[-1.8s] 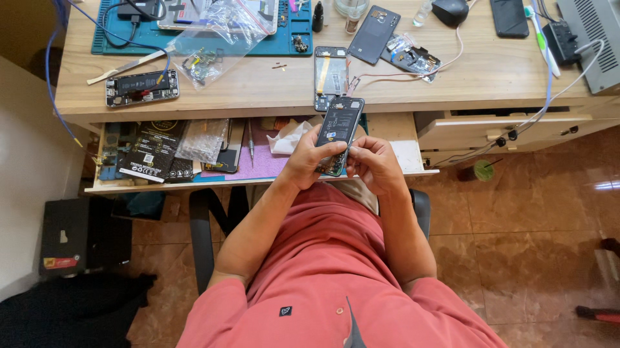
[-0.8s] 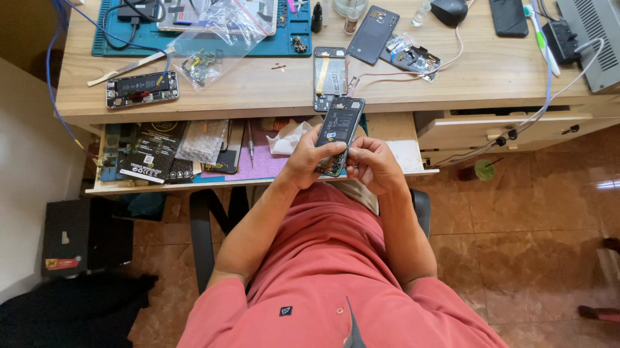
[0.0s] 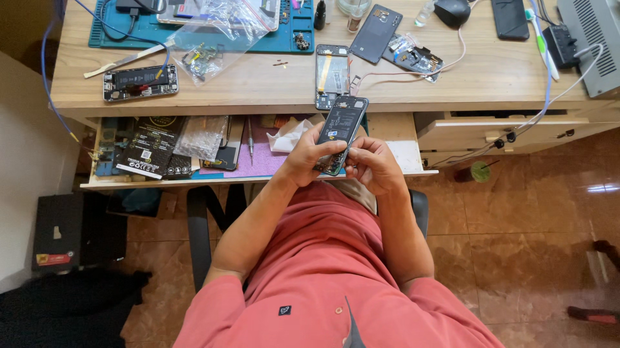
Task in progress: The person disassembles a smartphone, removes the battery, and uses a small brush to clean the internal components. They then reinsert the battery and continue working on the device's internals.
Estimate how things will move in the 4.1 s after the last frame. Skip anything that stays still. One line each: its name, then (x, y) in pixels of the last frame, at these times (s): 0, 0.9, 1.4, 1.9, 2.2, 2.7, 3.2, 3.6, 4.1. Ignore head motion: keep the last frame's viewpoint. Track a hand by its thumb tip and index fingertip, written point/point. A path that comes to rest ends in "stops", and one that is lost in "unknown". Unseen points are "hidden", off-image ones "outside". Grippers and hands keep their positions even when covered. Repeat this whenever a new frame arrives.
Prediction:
opened smartphone with exposed battery: (341, 133) (341, 134) (342, 133) (336, 127) (329, 116) (323, 49) outside outside outside
left hand: (348, 144)/(342, 133) (349, 146)/(343, 133) (348, 144)/(344, 131) (338, 133)/(338, 130) (335, 123)/(335, 120) (322, 56)/(317, 46) (322, 23)/outside outside outside
right hand: (353, 151)/(351, 153) (352, 153)/(350, 153) (352, 152)/(352, 152) (352, 134)/(355, 121) (341, 111)/(335, 107) (339, 38)/(329, 41) outside outside outside

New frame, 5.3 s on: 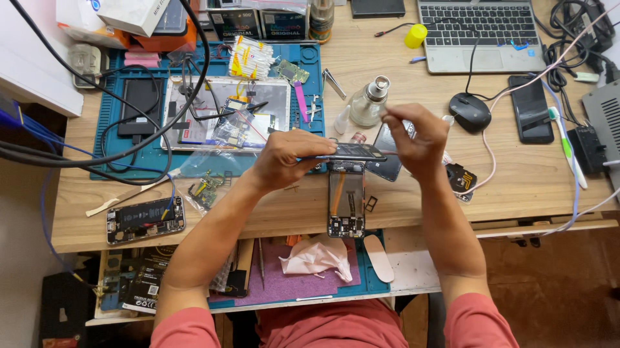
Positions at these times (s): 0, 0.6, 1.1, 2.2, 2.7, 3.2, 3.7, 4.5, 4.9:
opened smartphone with exposed battery: (341, 154) (341, 164) (344, 161) (340, 161) (338, 162) (338, 164) (337, 167) (335, 163) (335, 161)
small black dropper bottle: (331, 143) (331, 143) (331, 143) (331, 143) (331, 143) (331, 143) (331, 145) (412, 67) (398, 70)
small clear bottle with brownish label: (357, 138) (362, 141) (394, 54) hidden hidden hidden (390, 64) stops
small translucent white nozzle bottle: (342, 121) (342, 121) (342, 121) (370, 54) (381, 62) stops
left hand: (328, 155)/(334, 153) (326, 165)/(333, 163) (330, 165)/(335, 160) (325, 164)/(331, 159) (325, 166)/(330, 161) (325, 164)/(331, 161) (322, 166)/(330, 165) (323, 168)/(327, 161) (321, 163)/(324, 157)
right hand: (383, 117)/(381, 111) (364, 143)/(360, 133) (389, 62)/(393, 54) (379, 48)/(368, 51) (390, 61)/(380, 53) (349, 96)/(343, 92) (339, 148)/(329, 142) (408, 76)/(410, 63) (406, 65)/(420, 41)

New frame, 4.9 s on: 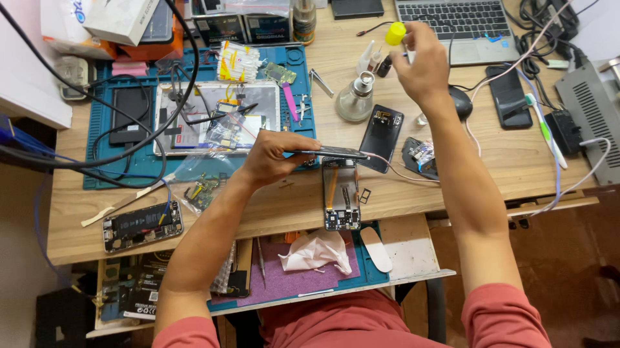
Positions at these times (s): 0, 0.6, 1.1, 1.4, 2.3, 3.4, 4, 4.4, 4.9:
opened smartphone with exposed battery: (326, 153) (314, 143) stops
left hand: (314, 156)/(316, 149) (310, 148)/(313, 143) (312, 148)/(317, 145) (310, 149)/(317, 145) (312, 150)/(318, 146) (308, 145)/(306, 139) stops
right hand: (388, 58)/(400, 35) (322, 147)/(320, 154) (322, 148)/(318, 153) (322, 148)/(319, 154) (324, 150)/(320, 154) (333, 143)/(327, 141) (333, 143)/(327, 141) (333, 148)/(324, 146) (327, 154)/(320, 154)

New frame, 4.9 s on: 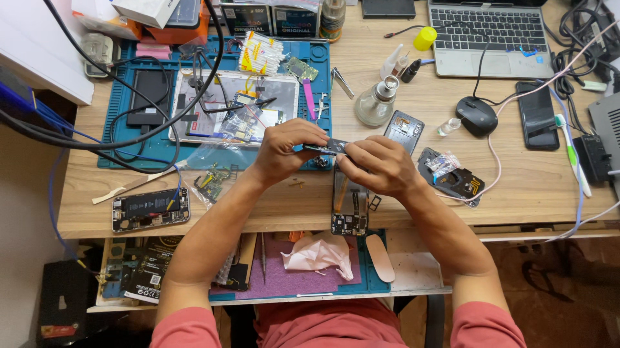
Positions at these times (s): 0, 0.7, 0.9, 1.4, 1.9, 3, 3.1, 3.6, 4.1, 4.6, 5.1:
right hand: (345, 161)/(337, 160) (345, 161)/(339, 160) (343, 161)/(338, 160) (344, 162)/(337, 161) (344, 163)/(337, 161) (344, 162)/(339, 161) (344, 162)/(338, 161) (344, 163)/(338, 161) (345, 165)/(340, 161) (344, 164)/(341, 161) (342, 162)/(342, 140)

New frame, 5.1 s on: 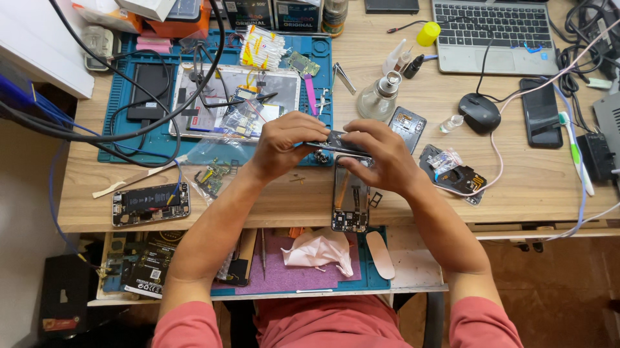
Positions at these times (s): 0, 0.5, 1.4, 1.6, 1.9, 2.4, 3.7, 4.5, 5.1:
opened smartphone with exposed battery: (339, 145) (347, 143) (344, 139) (340, 137) (340, 136) (340, 136) (347, 137) stops
left hand: (326, 142)/(327, 140) (328, 142)/(331, 144) (332, 138)/(329, 134) (328, 137)/(325, 132) (327, 134)/(326, 131) (327, 135)/(328, 131) (330, 144)/(333, 123) stops
right hand: (342, 157)/(343, 135) (346, 158)/(338, 128) (337, 159)/(340, 118) (336, 158)/(336, 119) (337, 157)/(336, 117) (333, 157)/(336, 118) (344, 152)/(353, 121) stops

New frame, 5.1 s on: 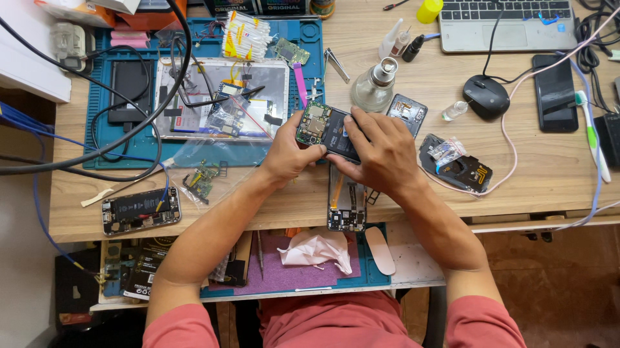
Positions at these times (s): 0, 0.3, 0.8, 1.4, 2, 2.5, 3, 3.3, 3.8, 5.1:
opened smartphone with exposed battery: (338, 132) (338, 132) (338, 131) (340, 126) (340, 119) (340, 120) (350, 122) (332, 125) (308, 117) (316, 140)
pale pink charging cable: (512, 169) (512, 169) (512, 169) (512, 169) (512, 169) (512, 169) (512, 169) (512, 169) (487, 166) (500, 176)
left hand: (323, 147)/(324, 120) (322, 145)/(323, 120) (316, 136)/(323, 114) (303, 115)/(320, 107) (318, 139)/(328, 112) (300, 118)/(327, 109) (285, 111)/(322, 105) (324, 137)/(335, 118) (312, 119)/(314, 115) (325, 145)/(323, 132)
right hand: (332, 152)/(345, 119) (332, 152)/(344, 119) (331, 149)/(347, 118) (329, 148)/(347, 115) (333, 143)/(346, 106) (342, 141)/(346, 115) (357, 128)/(347, 115) (330, 148)/(339, 118) (350, 150)/(361, 130) (358, 140)/(360, 121)

